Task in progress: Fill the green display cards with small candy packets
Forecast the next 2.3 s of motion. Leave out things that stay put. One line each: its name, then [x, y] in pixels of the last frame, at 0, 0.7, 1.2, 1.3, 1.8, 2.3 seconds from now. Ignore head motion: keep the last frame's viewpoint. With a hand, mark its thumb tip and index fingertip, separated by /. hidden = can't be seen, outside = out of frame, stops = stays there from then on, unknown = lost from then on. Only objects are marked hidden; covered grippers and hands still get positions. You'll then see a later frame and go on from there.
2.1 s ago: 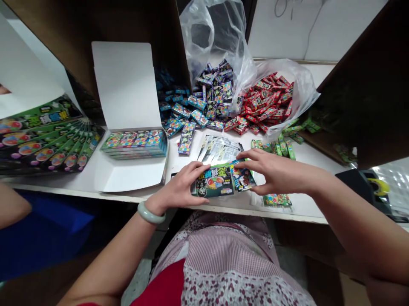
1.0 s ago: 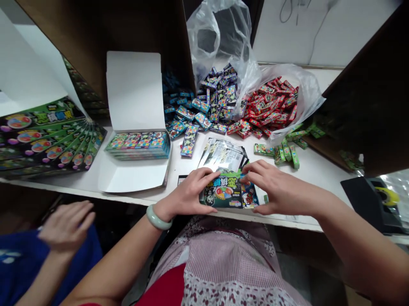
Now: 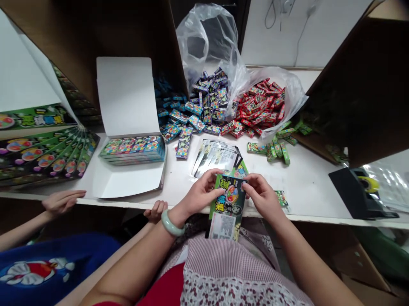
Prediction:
left hand: [225, 189]/[224, 174] [227, 174]/[224, 174] [227, 180]/[227, 185] [227, 185]/[226, 186] [222, 180]/[222, 178] [218, 178]/[217, 176]
right hand: [244, 183]/[244, 180] [238, 180]/[241, 178] [244, 182]/[246, 186] [243, 187]/[244, 189] [261, 165]/[257, 163] [261, 165]/[262, 168]

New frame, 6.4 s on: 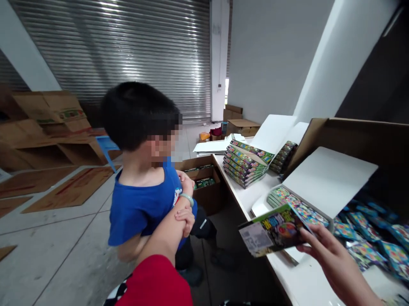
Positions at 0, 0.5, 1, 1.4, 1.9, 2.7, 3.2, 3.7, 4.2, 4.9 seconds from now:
green display card: [272, 230] [315, 263] [324, 257] [324, 254] [301, 205] [300, 195] stops
left hand: [201, 194]/[204, 192] [206, 186]/[208, 183] [238, 196]/[239, 190] [344, 262]/[348, 263] [292, 205]/[308, 196] [297, 209]/[308, 200] outside outside outside unknown
right hand: [301, 229]/[301, 228] [375, 284]/[369, 280] [388, 276]/[383, 273] outside outside outside outside outside unknown

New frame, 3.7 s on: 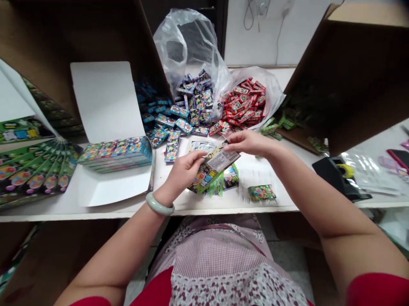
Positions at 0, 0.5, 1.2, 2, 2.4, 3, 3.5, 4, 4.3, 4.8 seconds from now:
green display card: [214, 167] [203, 173] [211, 177] stops
left hand: [204, 159]/[208, 155] [197, 163]/[194, 153] [249, 170]/[250, 167] [251, 171]/[253, 167] [254, 171]/[254, 169] [251, 170]/[252, 173] [255, 171]/[252, 172] stops
right hand: [225, 152]/[227, 152] [254, 153]/[252, 148] [277, 172]/[278, 164] [278, 173]/[277, 171] [279, 174]/[278, 174] [278, 173]/[279, 177] [277, 175]/[278, 177] [269, 175]/[271, 177] [267, 176]/[267, 174] [265, 175]/[267, 175]

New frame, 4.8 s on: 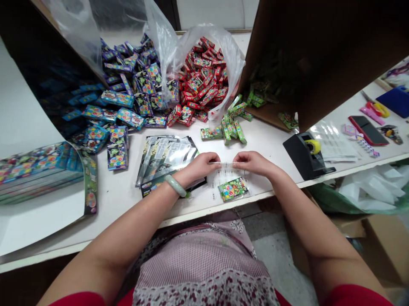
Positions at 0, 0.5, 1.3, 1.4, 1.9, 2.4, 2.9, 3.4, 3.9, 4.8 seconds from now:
green display card: [170, 181] [170, 181] [170, 181] [170, 181] [170, 181] [174, 182] [151, 201] [130, 213] [141, 206] [139, 201]
left hand: [220, 166]/[219, 166] [221, 165]/[219, 165] [216, 164]/[214, 167] [216, 164]/[215, 166] [216, 165]/[216, 160] [174, 199]/[165, 168] [138, 185]/[145, 178] [115, 201]/[127, 192] [135, 206]/[147, 192] [131, 226]/[142, 213]
right hand: [232, 167]/[234, 167] [229, 166]/[232, 163] [228, 164]/[228, 159] [228, 164]/[229, 159] [240, 166]/[236, 157] [191, 172]/[188, 165] [165, 175]/[177, 164] [141, 211]/[151, 198] [136, 209]/[144, 202] [145, 226]/[157, 210]

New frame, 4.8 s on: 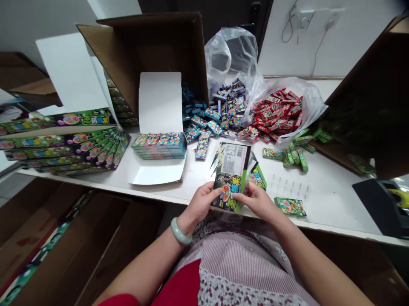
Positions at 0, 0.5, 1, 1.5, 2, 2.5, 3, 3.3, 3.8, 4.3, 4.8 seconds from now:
green display card: [231, 177] [234, 204] [239, 211] [240, 215] [237, 218] [235, 215] [240, 206] [238, 203] [240, 203] [243, 205] [240, 207]
left hand: [225, 190]/[226, 187] [229, 178]/[229, 172] [224, 180]/[226, 174] [232, 183]/[233, 174] [234, 181]/[230, 182] [228, 191]/[228, 191] [233, 180]/[234, 179] [234, 176]/[232, 174] [238, 176]/[237, 174] [242, 179]/[240, 176] [239, 178]/[239, 179]
right hand: [233, 194]/[234, 189] [241, 222]/[236, 206] [250, 190]/[252, 172] [257, 185]/[255, 182] [250, 182]/[252, 186] [251, 195]/[249, 191] [258, 185]/[254, 180] [313, 179]/[309, 177] [313, 189]/[309, 189] [321, 180]/[319, 184] [242, 173]/[248, 178]

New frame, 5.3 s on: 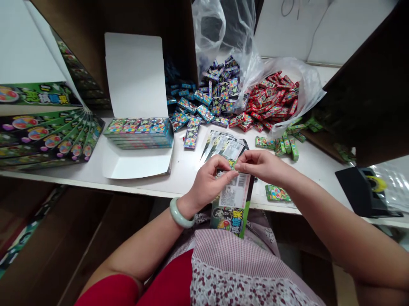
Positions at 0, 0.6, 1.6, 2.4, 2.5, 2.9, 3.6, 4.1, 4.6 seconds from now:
green display card: [231, 202] hidden hidden [226, 165] [229, 165] [232, 165] [228, 173] [224, 167] [223, 168]
green candy packets: hidden hidden [309, 159] [305, 158] [307, 159] [272, 156] [256, 174] [258, 157] [256, 165]
right hand: [234, 167]/[239, 170] [277, 149]/[276, 142] [312, 168]/[308, 159] [298, 159]/[313, 157] [299, 161]/[311, 158] [282, 176]/[276, 152] [263, 184]/[247, 164] [262, 172]/[254, 150] [260, 181]/[252, 161]

